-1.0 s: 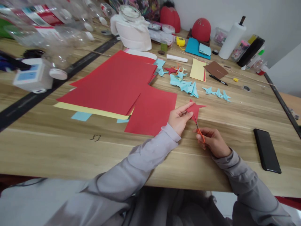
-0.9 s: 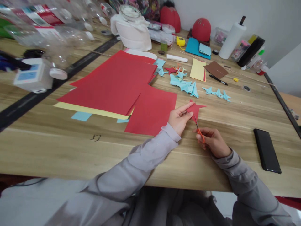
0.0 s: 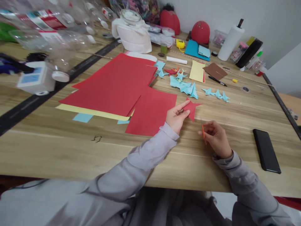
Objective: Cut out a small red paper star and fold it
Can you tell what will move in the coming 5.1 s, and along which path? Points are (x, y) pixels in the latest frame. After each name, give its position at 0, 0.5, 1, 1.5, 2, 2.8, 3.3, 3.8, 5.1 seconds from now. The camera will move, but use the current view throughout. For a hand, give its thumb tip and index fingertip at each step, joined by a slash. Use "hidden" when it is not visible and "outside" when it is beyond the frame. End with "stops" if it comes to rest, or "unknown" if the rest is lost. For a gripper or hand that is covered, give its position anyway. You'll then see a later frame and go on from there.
small red paper star: (191, 109) (195, 112) (198, 118) (195, 116) (200, 119) (204, 120) (207, 125) (210, 122) (207, 123)
small orange-handled scissors: (203, 131) (212, 121) (209, 124) (211, 122) (211, 122) (211, 115) stops
left hand: (191, 111)/(190, 101) (196, 114)/(189, 99) (201, 119)/(198, 115) (198, 122)/(196, 113) (199, 116)/(189, 129) (204, 125)/(202, 126) (207, 129)/(203, 125) (204, 126)/(204, 117) (205, 129)/(206, 129)
right hand: (199, 133)/(202, 127) (213, 127)/(212, 122) (212, 130)/(209, 124) (213, 127)/(211, 124) (212, 128)/(210, 123) (212, 121)/(207, 118) (203, 128)/(203, 128) (211, 121)/(211, 123) (207, 126)/(207, 125)

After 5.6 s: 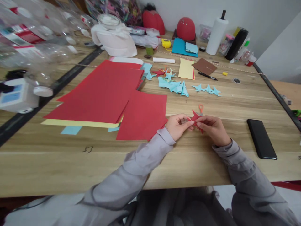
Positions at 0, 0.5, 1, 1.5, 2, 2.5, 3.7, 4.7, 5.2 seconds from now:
left hand: (198, 122)/(192, 122) (198, 122)/(190, 123) (197, 122)/(190, 122) (196, 122)/(188, 121) (198, 124)/(188, 121) (199, 124)/(188, 119) (198, 125)/(190, 118) (197, 125)/(192, 116) (193, 115)/(193, 113)
right hand: (196, 124)/(196, 123) (195, 125)/(195, 124) (195, 125)/(196, 123) (195, 126)/(196, 123) (195, 126)/(195, 124) (194, 127)/(195, 122) (195, 127)/(196, 122) (197, 127)/(197, 119) (203, 119)/(202, 114)

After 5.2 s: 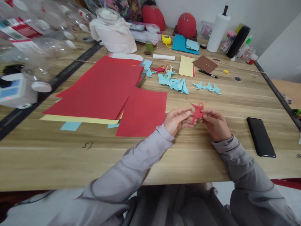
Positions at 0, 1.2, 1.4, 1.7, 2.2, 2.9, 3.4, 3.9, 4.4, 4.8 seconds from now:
small red paper star: (198, 112) (193, 122) (192, 123) (196, 117) stops
left hand: (193, 112)/(193, 110) (196, 119)/(191, 111) (198, 121)/(194, 114) (196, 115)/(189, 112) (198, 120)/(193, 119) (196, 123)/(195, 119) (197, 123)/(197, 121) (196, 124)/(196, 124) (196, 123)/(195, 123) (196, 122)/(193, 121)
right hand: (203, 116)/(202, 111) (196, 123)/(198, 115) (195, 126)/(194, 120) (199, 117)/(198, 113) (198, 117)/(197, 115) (196, 121)/(197, 117) (199, 120)/(199, 117) (196, 123)/(198, 118) (197, 121)/(198, 119) (196, 125)/(198, 118)

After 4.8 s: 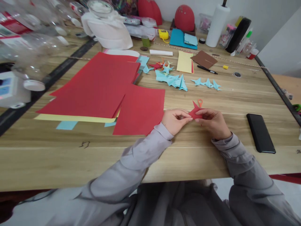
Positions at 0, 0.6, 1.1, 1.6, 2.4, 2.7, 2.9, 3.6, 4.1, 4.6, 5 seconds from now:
left hand: (194, 119)/(192, 118) (196, 117)/(191, 117) (196, 117)/(190, 117) (196, 116)/(190, 117) (196, 117)/(189, 118) (196, 117)/(183, 117) (194, 116)/(186, 111) (197, 121)/(190, 111) (193, 119)/(192, 108) (194, 119)/(191, 109) (197, 123)/(192, 112)

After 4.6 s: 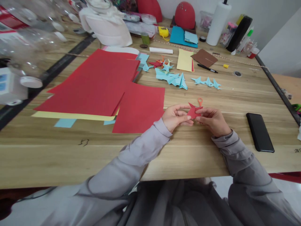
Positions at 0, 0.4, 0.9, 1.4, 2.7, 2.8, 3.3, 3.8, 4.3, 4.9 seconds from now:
small red paper star: (193, 112) (192, 113) (194, 111) (194, 112) (194, 111) (195, 110) (196, 111) (196, 112) (198, 114) (196, 120)
left hand: (194, 118)/(191, 108) (197, 121)/(192, 110) (195, 118)/(191, 105) (196, 120)/(193, 108) (196, 121)/(194, 110) (195, 120)/(194, 108) (194, 119)/(196, 117) (193, 118)/(197, 116) (196, 120)/(196, 119) (195, 119)/(194, 105)
right hand: (196, 120)/(197, 113) (194, 122)/(195, 115) (199, 117)/(200, 111) (196, 119)/(197, 112) (198, 115)/(197, 110) (200, 112)/(199, 107) (200, 112)/(199, 107) (197, 118)/(196, 107) (195, 122)/(193, 108) (193, 128)/(190, 109)

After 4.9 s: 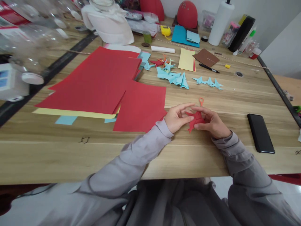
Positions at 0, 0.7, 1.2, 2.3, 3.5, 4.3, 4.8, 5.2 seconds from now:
small red paper star: (197, 119) (189, 110) (189, 111) (193, 109) (194, 111) stops
left hand: (197, 119)/(196, 105) (191, 111)/(185, 102) (192, 111)/(189, 109) (195, 115)/(193, 115) (197, 116)/(189, 114) (196, 115)/(189, 114) (196, 115)/(186, 110) (197, 116)/(187, 111)
right hand: (194, 128)/(192, 109) (191, 124)/(191, 115) (194, 120)/(190, 116) (197, 112)/(200, 116) (195, 114)/(201, 117) stops

